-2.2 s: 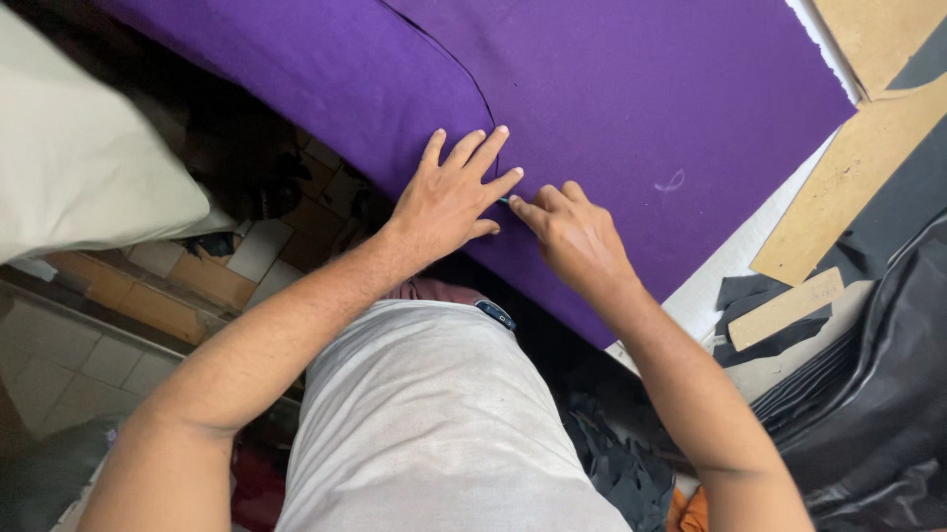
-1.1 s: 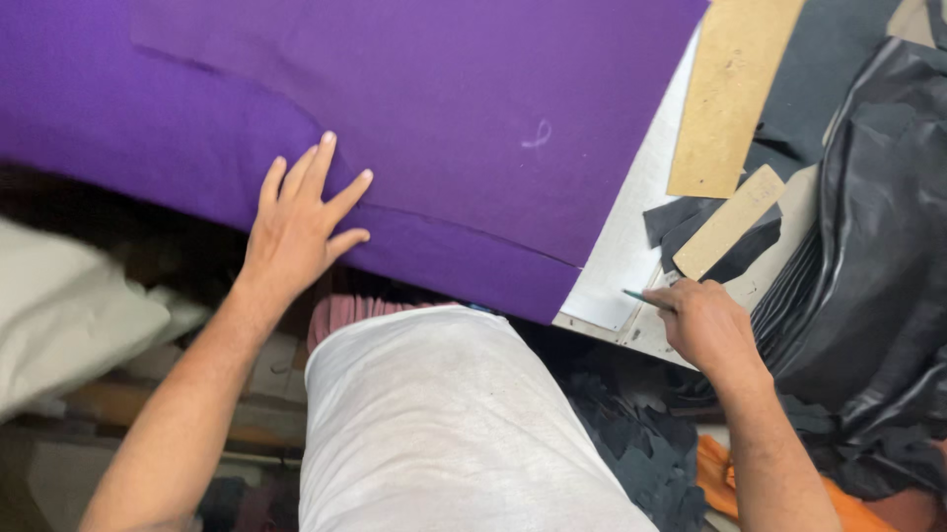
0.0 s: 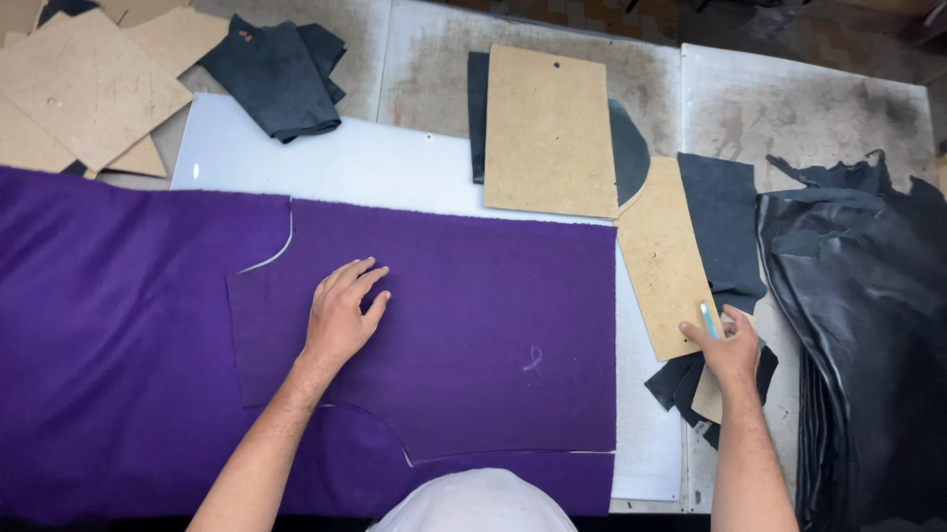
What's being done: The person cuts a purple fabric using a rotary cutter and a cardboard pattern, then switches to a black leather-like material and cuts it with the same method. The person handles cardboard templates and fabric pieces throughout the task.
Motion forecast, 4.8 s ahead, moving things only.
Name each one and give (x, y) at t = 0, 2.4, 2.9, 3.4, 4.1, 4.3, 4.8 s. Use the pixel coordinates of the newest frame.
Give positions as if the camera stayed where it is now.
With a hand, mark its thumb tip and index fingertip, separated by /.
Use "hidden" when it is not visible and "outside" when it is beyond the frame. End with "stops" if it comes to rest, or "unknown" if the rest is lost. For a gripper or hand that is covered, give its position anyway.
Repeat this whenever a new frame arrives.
teal cutter knife: (709, 322) hidden (614, 357) (621, 301) (618, 274) (611, 274) (596, 271)
long cardboard pattern marked XL: (166, 44) outside (24, 54) (466, 280) (435, 268) (433, 270) (424, 269)
left hand: (387, 295)/(383, 270) outside (21, 100)/(11, 100) (381, 317)/(384, 310) (341, 314)/(299, 263) stops

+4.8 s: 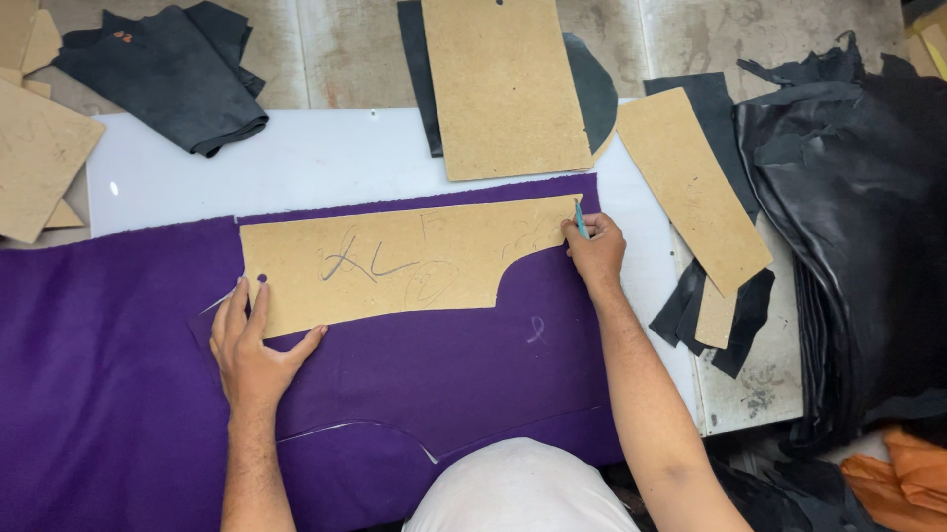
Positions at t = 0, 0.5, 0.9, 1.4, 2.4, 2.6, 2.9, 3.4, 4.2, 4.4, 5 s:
teal cutter knife: (582, 223) (594, 220) (512, 189) (262, 217) (653, 191) (644, 159) (657, 198) (657, 198) (657, 198) (657, 198) (662, 214)
long cardboard pattern marked XL: (402, 262) (401, 261) (414, 258) (440, 253) (411, 259) (416, 260) (416, 260) (416, 260) (455, 229) (539, 101) (559, 87)
purple fabric panel with chalk mark: (422, 347) (422, 347) (422, 347) (422, 347) (422, 347) (422, 347) (422, 347) (422, 347) (422, 347) (437, 336) (451, 337)
long purple fabric strip: hidden hidden hidden hidden hidden (400, 254) (438, 334) outside outside stops
small purple fabric scrap: hidden hidden hidden hidden hidden hidden (553, 177) (475, 238) (577, 42) stops
left hand: (323, 331)/(266, 288) (322, 331)/(265, 289) (338, 294)/(270, 262) (365, 274)/(264, 238) (358, 275)/(257, 241) (372, 191)/(330, 188) (415, 174)/(398, 173) (298, 184)/(276, 147) (289, 296)/(265, 276) (240, 317)/(185, 335) (265, 332)/(259, 316)
right hand: (566, 222)/(574, 227) (568, 222)/(571, 226) (510, 198)/(507, 180) (275, 219)/(266, 213) (649, 197)/(636, 188) (643, 162)/(644, 148) (572, 171)/(588, 150) (521, 205)/(516, 190) (540, 213)/(524, 213) (615, 141)/(592, 146) (664, 221)/(665, 202)

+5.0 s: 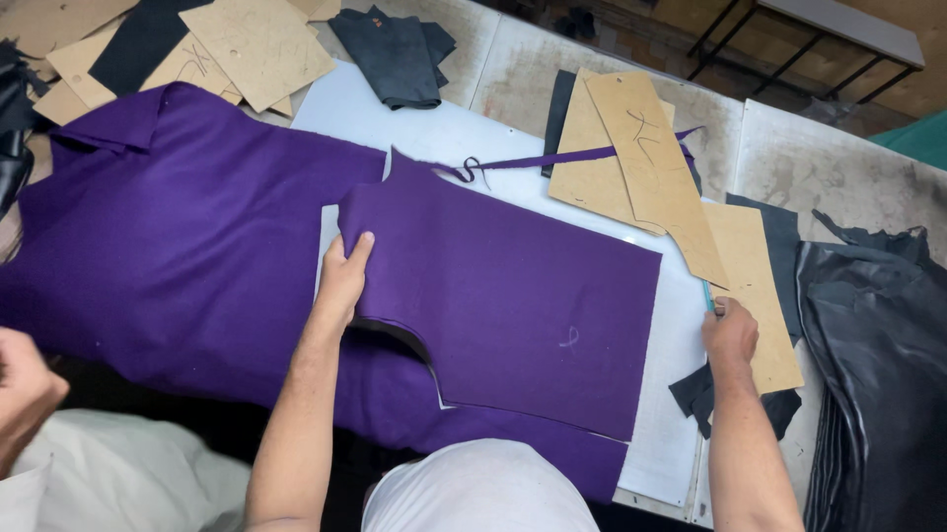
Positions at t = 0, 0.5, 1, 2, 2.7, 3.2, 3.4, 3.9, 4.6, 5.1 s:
teal cutter knife: (710, 303) (749, 302) (466, 225) (378, 221) (626, 265) (706, 380) (705, 374) (710, 387) (704, 373) (548, 344)
purple fabric panel with chalk mark: (503, 303) (501, 328) (497, 329) (478, 316) (491, 319) (405, 307) (429, 330) (406, 266) (411, 231) (412, 238)
large purple fabric sheet: (185, 244) (185, 244) (185, 244) (185, 244) (185, 244) (185, 244) (185, 244) (268, 350) (269, 328) (269, 328)
long purple fabric strip: (547, 160) (547, 160) (473, 186) (458, 180) (481, 193) stops
left hand: (367, 239)/(362, 232) (359, 313)/(309, 288) (433, 249)/(421, 247) (367, 204)/(360, 204) (368, 257)/(334, 253) (246, 162)/(186, 133) (430, 243)/(420, 207) (531, 405)/(530, 383) (545, 311)/(543, 301) (549, 314)/(541, 297)
right hand: (710, 311)/(715, 297) (738, 317)/(745, 302) (457, 253)/(455, 221) (408, 227)/(384, 216) (621, 277)/(628, 256) (698, 383)/(713, 366) (694, 379)/(713, 359) (553, 451)/(564, 445) (701, 385)/(710, 371) (555, 352)/(546, 342)

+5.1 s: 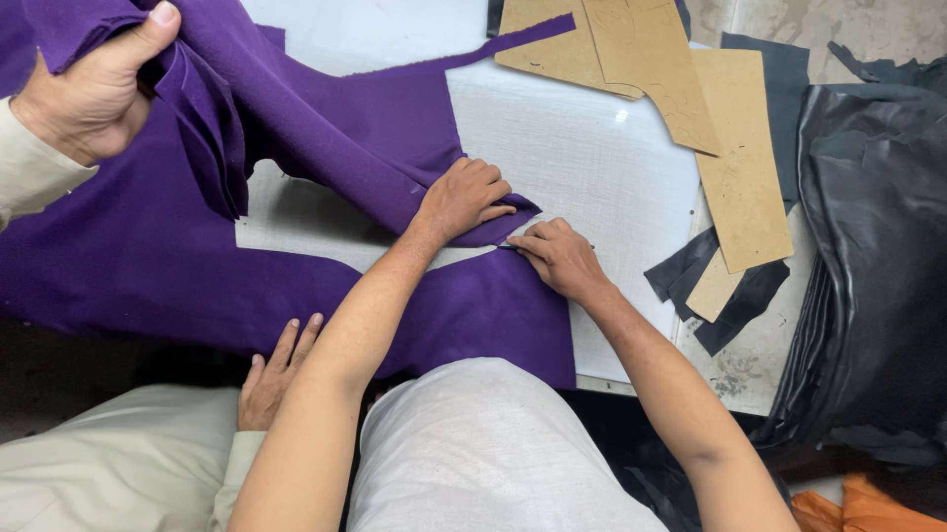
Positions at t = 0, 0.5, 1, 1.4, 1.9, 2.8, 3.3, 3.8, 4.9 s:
teal cutter knife: (511, 245) (511, 245) (694, 236) (711, 247) stops
purple fabric panel with chalk mark: (333, 140) (328, 124) (146, 85) hidden hidden hidden hidden hidden hidden
large purple fabric sheet: (155, 266) (155, 266) (155, 266) (155, 266) (155, 266) (106, 223) (4, 246) outside hidden
long purple fabric strip: (481, 53) (481, 53) (476, 52) (417, 74) (397, 167) hidden hidden hidden hidden
left hand: (512, 211)/(501, 193) (512, 212)/(500, 196) (450, 72)/(431, 38) (362, 117)/(354, 79) (329, 221)/(338, 211) (293, 345)/(289, 331) (196, 309)/(187, 297) unknown
right hand: (521, 253)/(511, 243) (525, 250)/(512, 243) (677, 245)/(703, 216) (608, 316)/(618, 287) (653, 47)/(657, 18) (424, 322)/(407, 255) (261, 341)/(232, 319) (314, 310)/(306, 286) (293, 338)/(288, 323)

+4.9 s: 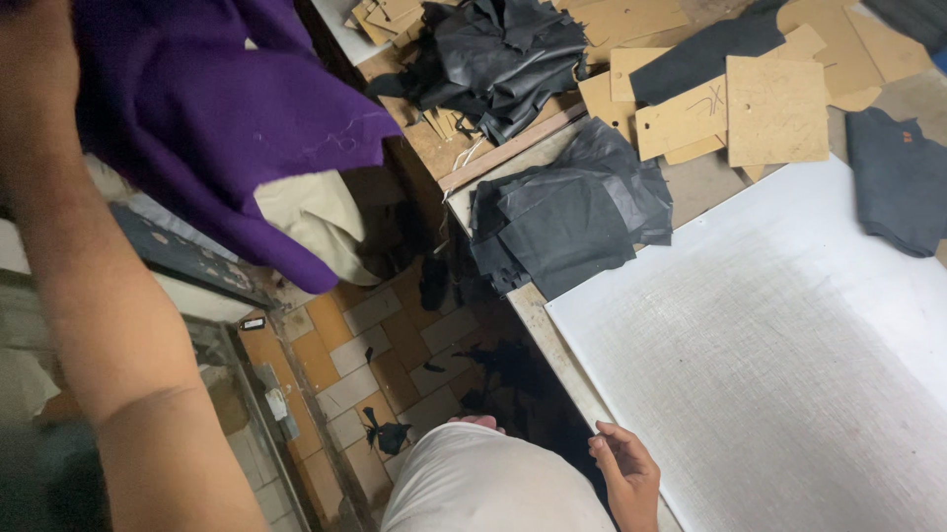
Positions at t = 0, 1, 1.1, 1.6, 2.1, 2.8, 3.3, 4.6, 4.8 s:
large ragged black leather piece: hidden hidden hidden outside outside (759, 488) (797, 478) outside outside
right hand: (597, 443)/(600, 427) (620, 511)/(620, 494) outside/(629, 523) outside outside outside (830, 526)/(779, 497) outside outside

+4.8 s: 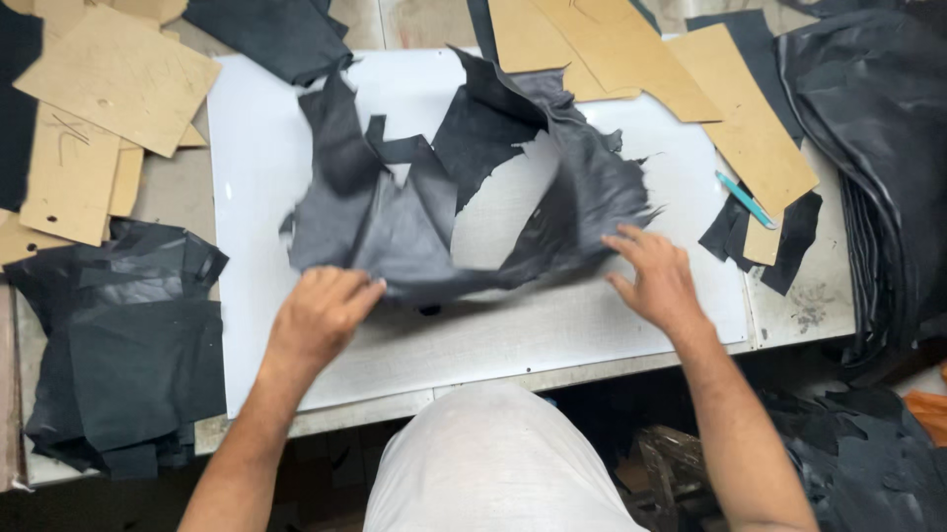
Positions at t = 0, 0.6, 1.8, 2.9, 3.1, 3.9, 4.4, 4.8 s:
teal cutter knife: (746, 199) (724, 181) (549, 322) (622, 292) (572, 304) (475, 248) (499, 291) (567, 309)
large ragged black leather piece: (518, 199) (517, 191) (530, 182) stops
black leather offcut with thin tail: hidden (359, 254) (374, 282) (352, 262) (353, 263) (343, 284) outside hidden
left hand: (362, 290)/(376, 278) (476, 319)/(463, 306) (455, 378)/(444, 360) (233, 298)/(236, 296) (294, 296)/(270, 299) (359, 351)/(343, 352) outside outside
right hand: (616, 270)/(613, 236) (721, 175)/(739, 151) (543, 327)/(535, 312) (588, 286)/(584, 276) (536, 307)/(532, 295) (454, 263)/(473, 219) (464, 300)/(453, 278) (533, 309)/(531, 291)

